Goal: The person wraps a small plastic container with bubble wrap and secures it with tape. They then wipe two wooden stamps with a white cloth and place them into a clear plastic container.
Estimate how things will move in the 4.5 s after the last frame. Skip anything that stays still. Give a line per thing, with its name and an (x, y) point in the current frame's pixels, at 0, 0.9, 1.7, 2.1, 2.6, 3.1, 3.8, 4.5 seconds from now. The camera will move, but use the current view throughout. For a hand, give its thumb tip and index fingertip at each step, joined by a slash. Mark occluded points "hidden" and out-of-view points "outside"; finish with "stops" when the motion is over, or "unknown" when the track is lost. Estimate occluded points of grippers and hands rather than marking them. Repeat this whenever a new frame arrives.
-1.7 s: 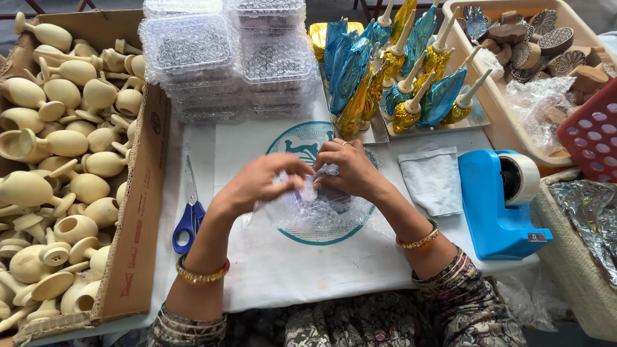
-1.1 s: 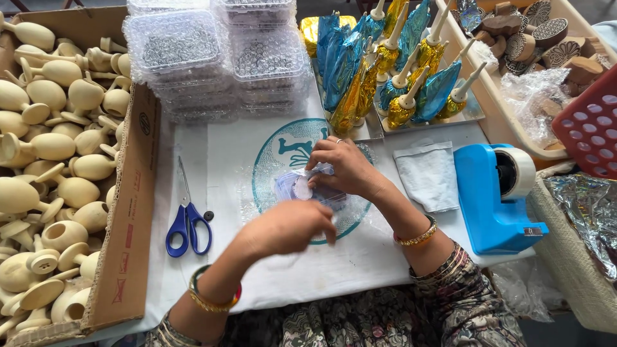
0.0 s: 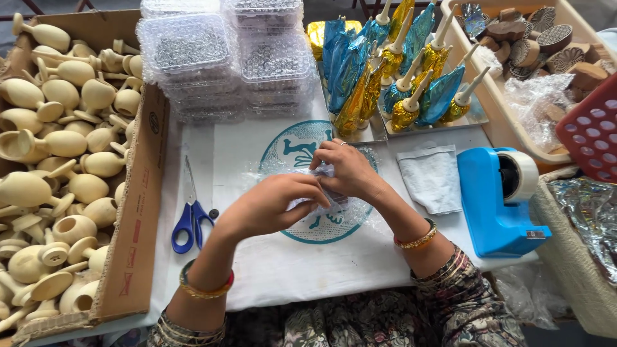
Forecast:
left hand: (314, 212)/(325, 209) (322, 188)/(318, 160) (321, 189)/(318, 163) (321, 189)/(319, 165) (320, 187)/(318, 165) (320, 187)/(317, 164) (324, 193)/(320, 166) (309, 207)/(302, 181)
right hand: (316, 179)/(317, 169) (388, 191)/(363, 186) (360, 239)/(343, 202) (337, 191)/(337, 188) (323, 182)/(328, 179) (318, 181)/(319, 175) (339, 159)/(336, 159) (341, 186)/(332, 174)

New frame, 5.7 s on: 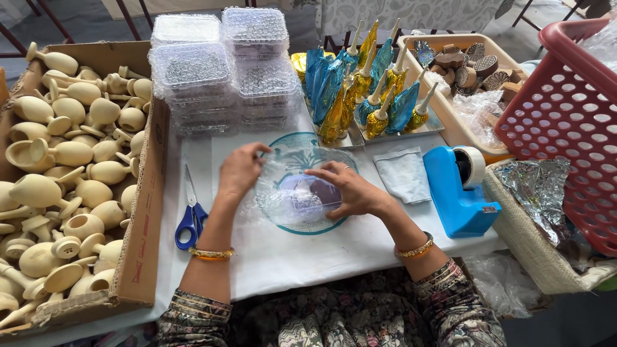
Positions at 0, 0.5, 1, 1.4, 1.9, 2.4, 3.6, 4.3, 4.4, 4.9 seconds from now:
small clear plastic container: (308, 196) (311, 191) (321, 190) (348, 181) (337, 189) (332, 189) (321, 201) stops
bubble wrap sheet: (294, 181) (217, 148) (241, 145) (481, 216) (548, 246) (543, 211) stops
crumpled bubble wrap sheet: (479, 116) (479, 116) (479, 116) (479, 116) (479, 116) (479, 116) (334, 169) (300, 188) (300, 181) (311, 191)
left hand: (263, 159)/(271, 154) (145, 135)/(149, 123) (187, 195)/(195, 190) (356, 218)/(361, 207) (339, 223)/(348, 203) (334, 195)/(338, 190) (312, 172)/(305, 131) (286, 169)/(293, 147) (277, 162)/(284, 148) (259, 173)/(280, 166)
right hand: (329, 219)/(304, 172) (327, 216)/(306, 168) (321, 218)/(323, 169) (454, 209)/(484, 191) (568, 273)/(561, 256) (521, 164)/(509, 149) (352, 202)/(350, 205) (329, 239)/(320, 218) (335, 239)/(328, 222) (354, 220)/(365, 220)

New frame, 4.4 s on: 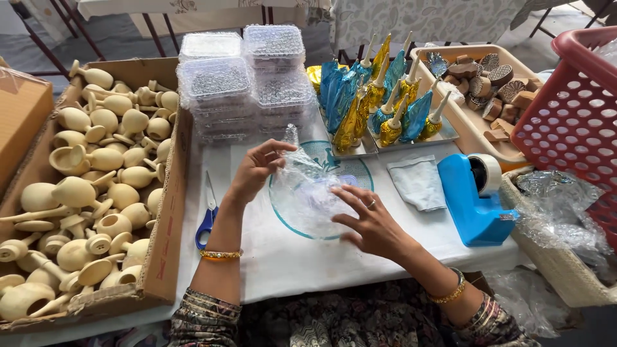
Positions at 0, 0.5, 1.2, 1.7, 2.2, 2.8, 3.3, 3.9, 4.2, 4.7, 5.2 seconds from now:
small clear plastic container: (326, 197) (326, 197) (326, 197) (326, 197) (326, 197) (326, 197) (326, 197) (326, 197) (326, 200) (407, 191) (330, 174)
crumpled bubble wrap sheet: (308, 181) (319, 191) (313, 165) (317, 160) (323, 172) (329, 162) (323, 186) (321, 191) (319, 194) (311, 185) (317, 203)
left hand: (287, 163)/(293, 149) (269, 173)/(289, 166) (275, 160)/(273, 137) (268, 179)/(266, 133) (328, 201)/(330, 179) (299, 199)/(297, 199) (320, 203)/(320, 193) (296, 225)/(304, 164) (296, 226)/(302, 166) (308, 229)/(313, 171) (314, 209)/(296, 147)
right hand: (342, 237)/(335, 221) (360, 219)/(372, 218) (366, 148)/(368, 150) (369, 174)/(373, 116) (348, 164)/(358, 126) (377, 148)/(385, 116) (353, 162)/(354, 133) (360, 187)/(348, 160) (343, 223)/(323, 179) (407, 225)/(408, 169) (347, 209)/(329, 145)

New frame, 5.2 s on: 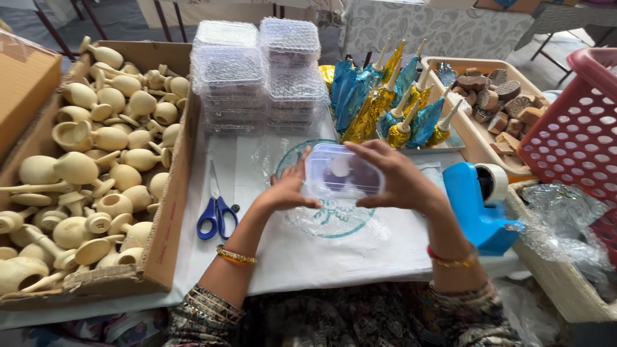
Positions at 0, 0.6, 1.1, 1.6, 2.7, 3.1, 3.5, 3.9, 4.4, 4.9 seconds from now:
small clear plastic container: (344, 173) (315, 181) (311, 183) (317, 184) (309, 180) (313, 181) (313, 192) (317, 194) (318, 194) (309, 193)
crumpled bubble wrap sheet: (323, 204) (304, 200) (310, 200) (306, 189) (296, 184) (303, 183) (301, 188) (304, 185) (307, 187) (303, 190)
left hand: (321, 210)/(307, 147) (285, 196)/(286, 178) (295, 219)/(301, 194) (307, 188)/(310, 186) (256, 148)/(268, 140) (317, 191)/(316, 161) (292, 157)/(290, 141) (307, 168)/(304, 157) (309, 166)/(308, 163) (310, 163)/(309, 162)
right hand: (356, 210)/(343, 146) (326, 208)/(314, 161) (318, 213)/(309, 162) (322, 222)/(311, 175) (322, 184)/(326, 181) (324, 189)/(327, 188) (326, 192)/(326, 189) (326, 193)/(326, 191) (316, 201)/(316, 174) (311, 187)/(317, 183)

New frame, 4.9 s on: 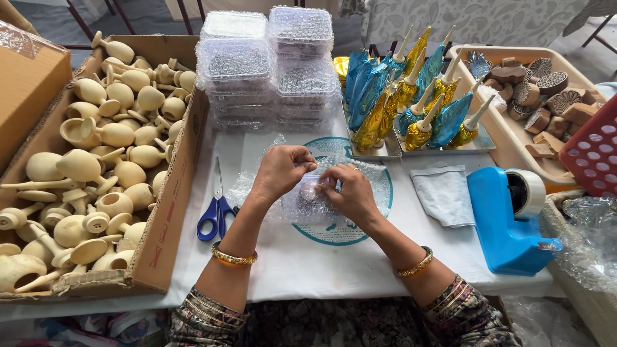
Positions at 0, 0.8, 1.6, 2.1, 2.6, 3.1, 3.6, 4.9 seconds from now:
left hand: (314, 164)/(313, 163) (311, 191)/(315, 187) (301, 195)/(316, 167) (312, 196)/(310, 161) (311, 197)/(311, 179) (338, 177)/(337, 171) (352, 196)/(348, 190) (358, 187)/(359, 188)
right hand: (315, 189)/(322, 184) (322, 182)/(323, 176) (317, 175)/(320, 156) (314, 177)/(318, 161) (328, 163)/(327, 161) (363, 206)/(359, 184) (360, 184)/(368, 176) (364, 175)/(362, 162)

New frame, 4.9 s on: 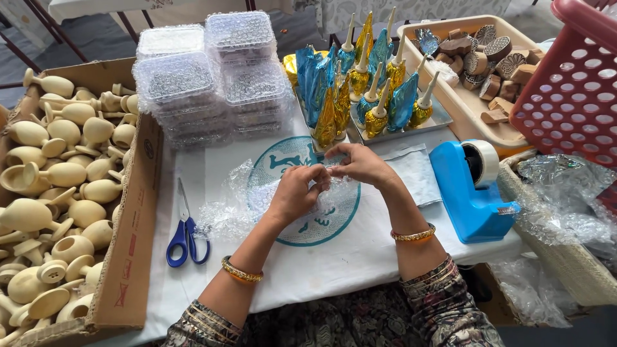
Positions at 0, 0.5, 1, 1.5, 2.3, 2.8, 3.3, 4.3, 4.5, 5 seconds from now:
small clear plastic container: (281, 196) (280, 197) (282, 198) (291, 209) (282, 208) (278, 210) (275, 209) (282, 200) stops
crumpled bubble wrap sheet: (270, 196) (268, 197) (268, 198) (282, 203) (269, 205) (268, 206) (270, 207) (282, 187) stops
left hand: (324, 184)/(325, 185) (325, 180)/(318, 179) (324, 181)/(317, 182) (304, 179)/(313, 186) (287, 183)/(293, 178) (288, 181)/(292, 167) (259, 167)/(257, 164) (292, 189)/(288, 181) (293, 203)/(286, 192) (294, 202)/(285, 190)
right hand: (329, 171)/(327, 158) (341, 186)/(336, 169) (324, 177)/(330, 151) (327, 186)/(336, 177) (308, 187)/(303, 175) (308, 189)/(298, 178) (295, 207)/(279, 188) (292, 213)/(311, 186) (296, 206)/(309, 184) (299, 183)/(301, 180)

